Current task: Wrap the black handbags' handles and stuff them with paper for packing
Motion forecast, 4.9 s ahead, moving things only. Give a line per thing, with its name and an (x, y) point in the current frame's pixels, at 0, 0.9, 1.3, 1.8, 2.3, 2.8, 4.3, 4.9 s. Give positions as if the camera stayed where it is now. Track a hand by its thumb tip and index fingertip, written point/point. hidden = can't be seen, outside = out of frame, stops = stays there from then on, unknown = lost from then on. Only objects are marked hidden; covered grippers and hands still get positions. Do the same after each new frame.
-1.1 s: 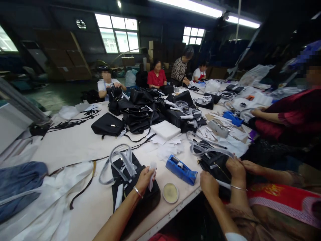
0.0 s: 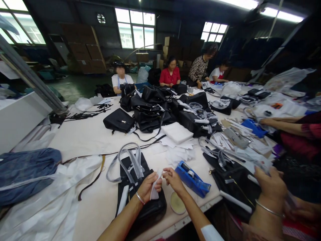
black handbag with wrapped handles: (140, 187) (140, 187) (140, 187) (140, 187) (140, 187) (140, 187) (140, 187) (130, 187)
white paper strap wrap: (156, 185) (160, 181) (158, 182) (159, 181) (161, 182) (161, 183) (152, 182) (147, 186)
left hand: (159, 175)/(161, 177) (162, 179)/(166, 183) (163, 180)/(164, 183) (162, 179)/(162, 185) (164, 181)/(164, 183) (164, 183)/(164, 182) (154, 179)/(157, 182) (132, 174)/(135, 173)
right hand: (164, 174)/(164, 171) (161, 182)/(161, 178) (162, 191)/(159, 179) (208, 179)/(208, 181) (213, 187)/(213, 189) (219, 196)/(218, 198) (158, 180)/(158, 181) (128, 157)/(131, 146)

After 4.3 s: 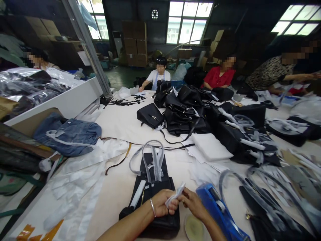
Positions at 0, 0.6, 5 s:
black handbag with wrapped handles: (153, 197) (149, 186) hidden
white paper strap wrap: (175, 195) (168, 197) hidden
left hand: (179, 195)/(181, 199) (155, 176)/(157, 176) unknown
right hand: (181, 196)/(180, 196) (152, 154)/(158, 144) (156, 113)/(157, 113)

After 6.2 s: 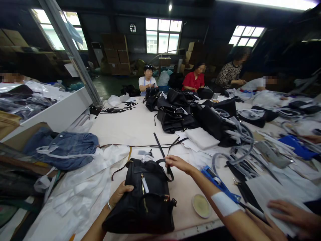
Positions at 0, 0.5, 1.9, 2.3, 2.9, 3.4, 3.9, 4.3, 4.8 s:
black handbag with gold zipper: (143, 199) (146, 210) (157, 191) (152, 188) (150, 182) (159, 197) (163, 202) (158, 193) (161, 195)
left hand: (135, 188)/(139, 181) (136, 207)/(138, 202) (148, 168)/(147, 170) (128, 171)/(134, 171) (125, 186)/(127, 189) (139, 192)/(140, 198) (120, 199)/(123, 201) (124, 191)/(124, 191) (97, 200)/(97, 199)
right hand: (167, 160)/(164, 161) (165, 183)/(163, 180) (159, 156)/(154, 147) (131, 147)/(132, 138) (160, 173)/(166, 163) (174, 188)/(173, 177) (174, 182)/(175, 173) (135, 198)/(134, 200) unknown

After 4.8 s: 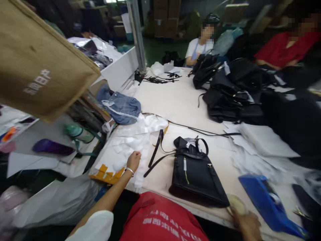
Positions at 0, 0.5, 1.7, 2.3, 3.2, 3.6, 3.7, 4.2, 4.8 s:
translucent plastic strap sleeve: hidden hidden (136, 175) (135, 169) (133, 166) (134, 166) stops
left hand: (141, 155)/(140, 155) (139, 174)/(137, 174) (138, 166)/(141, 162) (137, 163)/(138, 164) (136, 158)/(136, 161) (135, 158)/(135, 161) (135, 158)/(135, 161) (138, 157)/(138, 159) (139, 156)/(139, 158)

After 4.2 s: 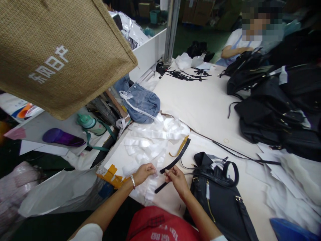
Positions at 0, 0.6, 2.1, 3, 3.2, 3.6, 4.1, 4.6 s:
translucent plastic strap sleeve: (151, 181) (154, 181) (159, 179) (160, 180) (162, 179) (168, 176) (172, 169) (181, 163)
left hand: (157, 172)/(156, 173) (159, 171)/(158, 173) (164, 176)/(164, 176) (166, 170)/(164, 177) (170, 170)/(171, 174) (173, 170)/(173, 177) (174, 167)/(172, 174) (181, 157)/(179, 158)
right hand: (166, 170)/(167, 171) (169, 171)/(170, 173) (168, 174)/(169, 174) (177, 164)/(177, 167) (179, 170)/(179, 170) (186, 166)/(183, 163) (181, 167)/(180, 167) (179, 169)/(178, 168)

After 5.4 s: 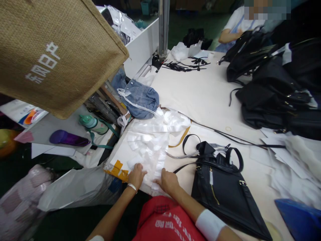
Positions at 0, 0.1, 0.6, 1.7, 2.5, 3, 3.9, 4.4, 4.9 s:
translucent plastic strap sleeve: (157, 179) (157, 178) (166, 177) (169, 182) (166, 177) (161, 177) stops
left hand: (145, 172)/(143, 169) (145, 171)/(143, 168) (158, 167)/(158, 172) (174, 176)/(172, 181) (172, 177)/(172, 174) (168, 166)/(167, 167) (165, 165)/(164, 166) stops
right hand: (158, 179)/(164, 172) (157, 180)/(162, 173) (169, 176)/(173, 173) (171, 183)/(170, 182) (172, 171)/(173, 178) (175, 175)/(180, 174) (180, 171)/(184, 169) (185, 164)/(185, 165) (184, 163)/(185, 164)

